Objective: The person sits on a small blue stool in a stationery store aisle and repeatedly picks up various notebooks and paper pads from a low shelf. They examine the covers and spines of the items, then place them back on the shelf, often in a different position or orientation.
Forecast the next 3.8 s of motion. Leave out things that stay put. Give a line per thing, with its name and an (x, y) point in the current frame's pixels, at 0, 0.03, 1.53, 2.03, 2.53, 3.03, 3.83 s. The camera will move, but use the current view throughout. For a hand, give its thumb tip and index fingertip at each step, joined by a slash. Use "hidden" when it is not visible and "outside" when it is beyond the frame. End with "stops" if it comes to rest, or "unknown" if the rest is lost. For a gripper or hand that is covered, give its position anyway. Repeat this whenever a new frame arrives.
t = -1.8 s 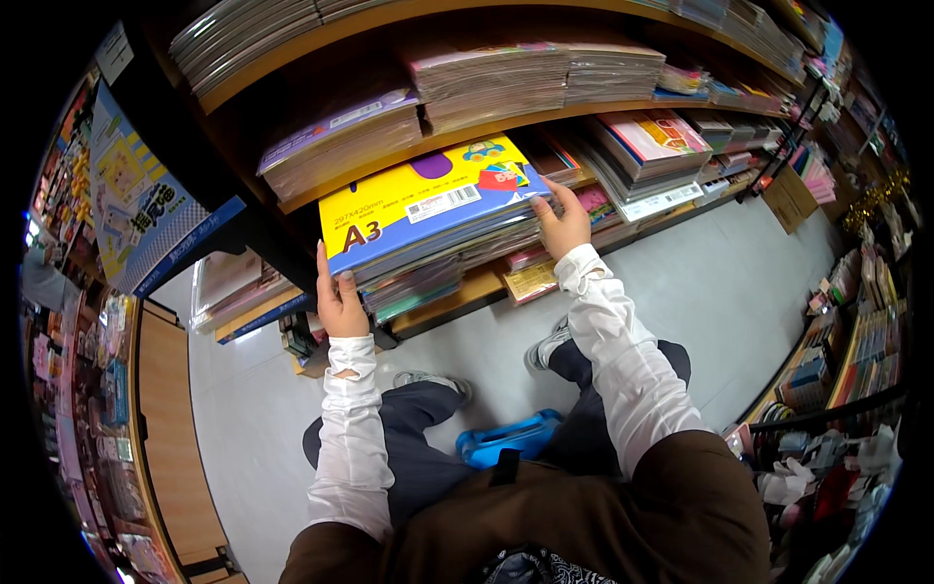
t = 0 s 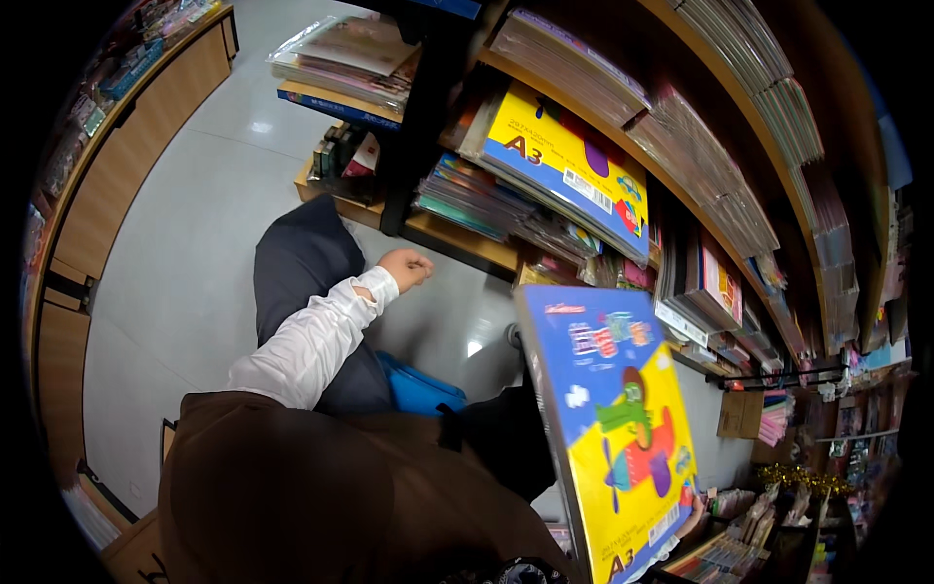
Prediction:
yellow and blue A3 paper pack: (620, 423) (614, 429) (462, 269) (465, 276) (467, 285) (464, 284) (432, 277)
left hand: (427, 272)/(429, 269) (426, 276)/(428, 275) (399, 281)/(394, 274) (408, 285)/(397, 280) (410, 281)/(403, 276) (418, 270)/(410, 268) (394, 277)/(380, 266)
right hand: (696, 488)/(683, 470) (694, 489)/(680, 470) (513, 321)/(500, 324) (512, 300)/(507, 305) (502, 322)/(502, 331) (500, 322)/(502, 319) (484, 300)/(484, 297)

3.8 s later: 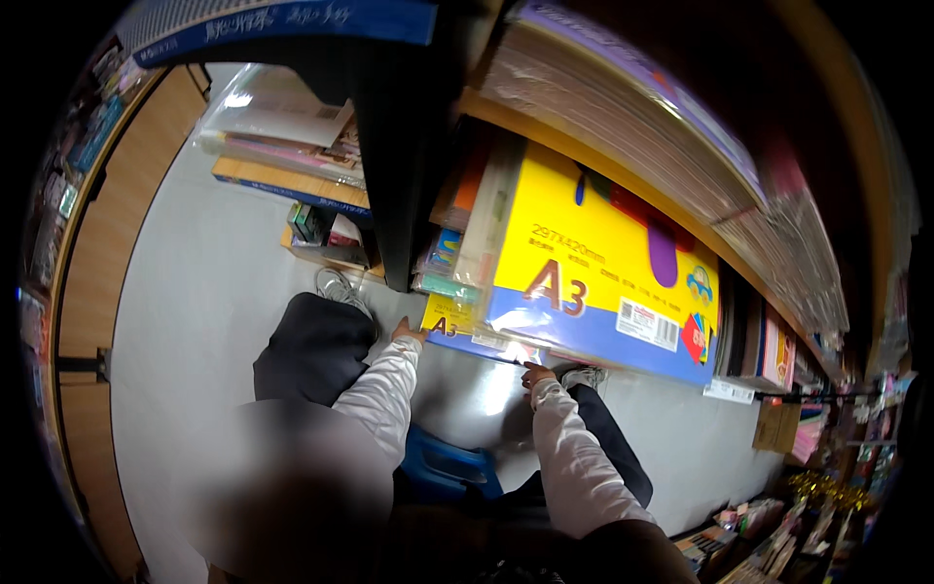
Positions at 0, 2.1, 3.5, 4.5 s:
yellow and blue A3 paper pack: (464, 330) (496, 306) hidden hidden
yellow and blue A3 paper pack: (613, 255) (568, 502) (522, 341) (554, 487)
left hand: (422, 332)/(406, 318) (435, 333)/(439, 339) (434, 331)/(427, 322) (424, 328)/(419, 334)
right hand: (520, 367)/(521, 358) (648, 503)/(641, 480) (539, 376)/(545, 366) (672, 353)/(642, 343)

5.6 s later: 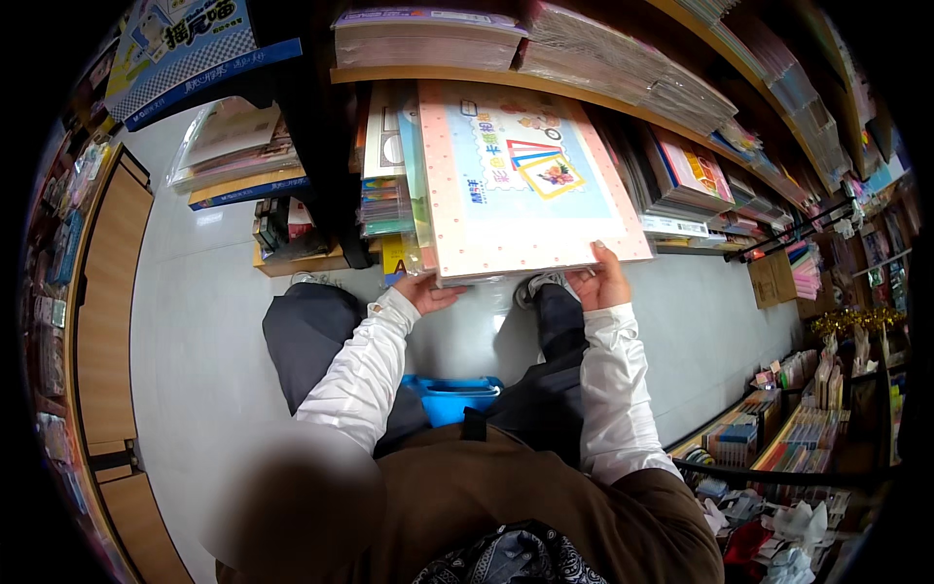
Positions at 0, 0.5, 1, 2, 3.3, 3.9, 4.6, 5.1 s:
pink-bordered card paper pack: (522, 175) (509, 152) (568, 210) (563, 347) (451, 275) hidden hidden hidden
green crocodile craft paper pack: (414, 175) (392, 148) (413, 130) (463, 151) stops
left hand: (429, 264)/(446, 264) (402, 214)/(427, 190) (381, 192)/(410, 160) (439, 300)/(433, 303) (404, 290)/(404, 301) (381, 287)/(373, 285) (384, 307)/(378, 297) (381, 305)/(378, 292)
right hand: (603, 245)/(587, 241) (583, 210)/(570, 203) (680, 295)/(671, 257) (676, 352)/(668, 342) (489, 290)/(480, 292) (520, 274)/(513, 272) (529, 271)/(523, 273) (519, 269)/(515, 273)

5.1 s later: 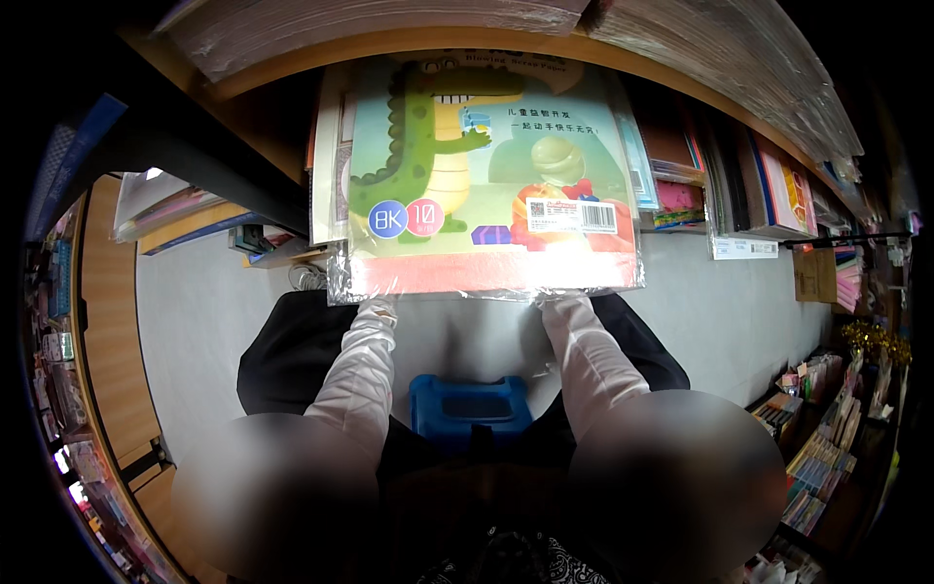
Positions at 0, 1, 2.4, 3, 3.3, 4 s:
green crocodile craft paper pack: (485, 172) (588, 286) (473, 258) (462, 256) stops
left hand: (391, 299)/(387, 283) (411, 309)/(401, 293) (418, 290)/(417, 279) (411, 264)/(388, 245) (410, 273)/(394, 248) (412, 283)/(400, 258)
right hand: (555, 258)/(549, 259) (699, 366)/(701, 319) (525, 277)/(524, 278) (519, 258)/(524, 255) (519, 260)/(523, 253) (523, 270)/(529, 260)

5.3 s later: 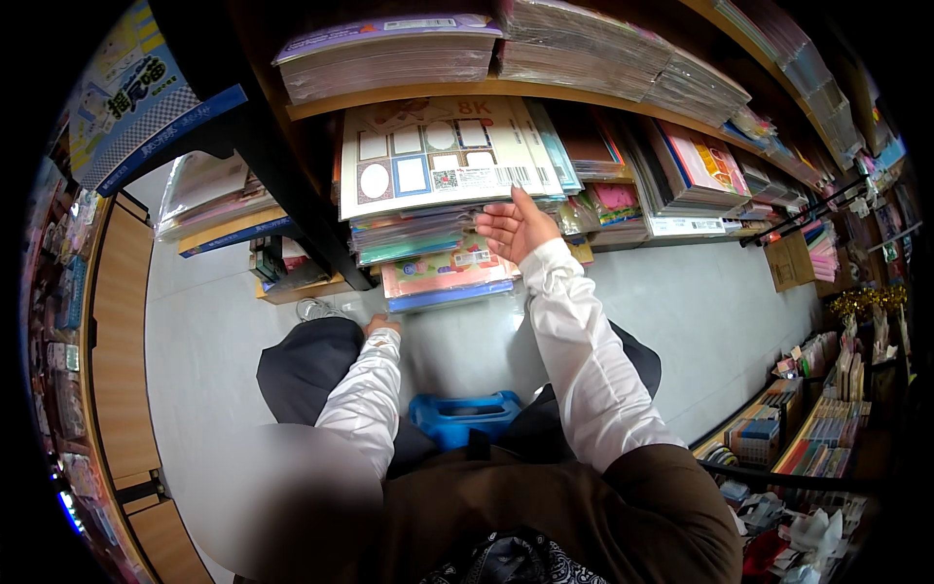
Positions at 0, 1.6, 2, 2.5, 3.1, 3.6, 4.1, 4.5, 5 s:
cream 8K decorative border paper pad: (441, 149) (527, 387) (485, 303) (448, 263) (444, 256) stops
left hand: (396, 323)/(383, 315) (404, 294)/(454, 308) (395, 287)/(417, 285) (409, 295)/(406, 283) (399, 290)/(388, 278) (396, 294)/(386, 287) (400, 295)/(391, 293) (393, 296)/(382, 291) (392, 298)/(387, 288)
right hand: (511, 190)/(493, 210) (656, 385)/(645, 367) (562, 337)/(563, 319) (495, 290)/(502, 277) (486, 278)/(483, 282) (495, 277)/(492, 280) (497, 278)/(494, 281) (496, 283)/(500, 282) (494, 279)/(501, 271)

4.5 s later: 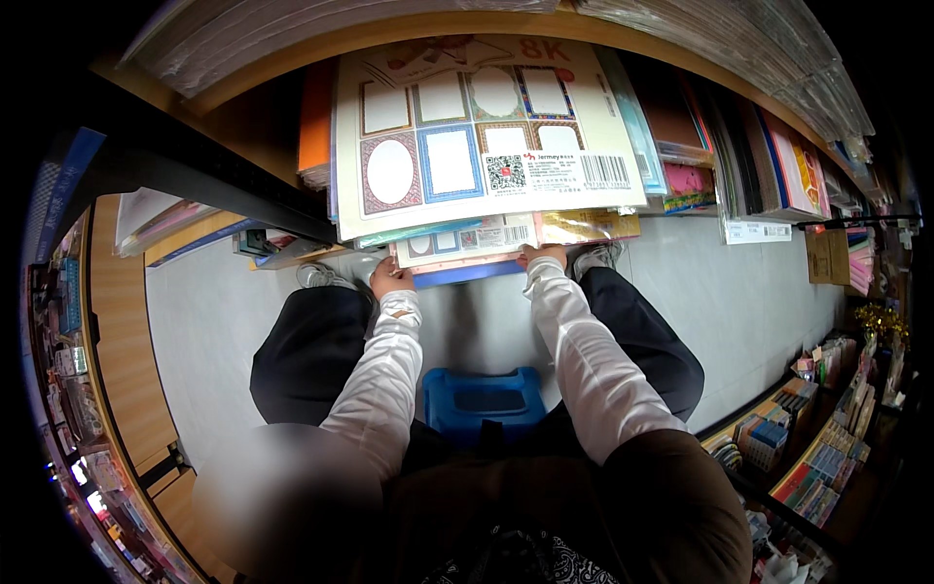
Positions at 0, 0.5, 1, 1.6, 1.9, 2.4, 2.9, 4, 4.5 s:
cream 8K decorative border paper pad: (466, 241) (467, 243) (471, 256) (452, 258) (452, 258) (452, 258) (452, 258) (452, 258) hidden
cream 8K decorative border paper pad: (482, 134) (482, 134) (482, 134) (462, 131) (469, 135) (572, 271) (613, 424) (476, 254) (471, 240)
left hand: (406, 264)/(393, 258) (404, 268)/(399, 254) (407, 258)/(402, 247) (398, 246)/(394, 252) (401, 242)/(395, 251) (409, 261)/(405, 252) (418, 275)/(424, 276) (422, 284)/(425, 277) (420, 264)/(402, 241)
right hand: (527, 249)/(532, 247) (525, 247)/(534, 236) (565, 234)/(558, 221) (601, 170)/(569, 205) (610, 178)/(580, 191) (741, 320)/(732, 275) (749, 465)/(738, 440) (535, 266)/(527, 267) (534, 251)/(538, 245)

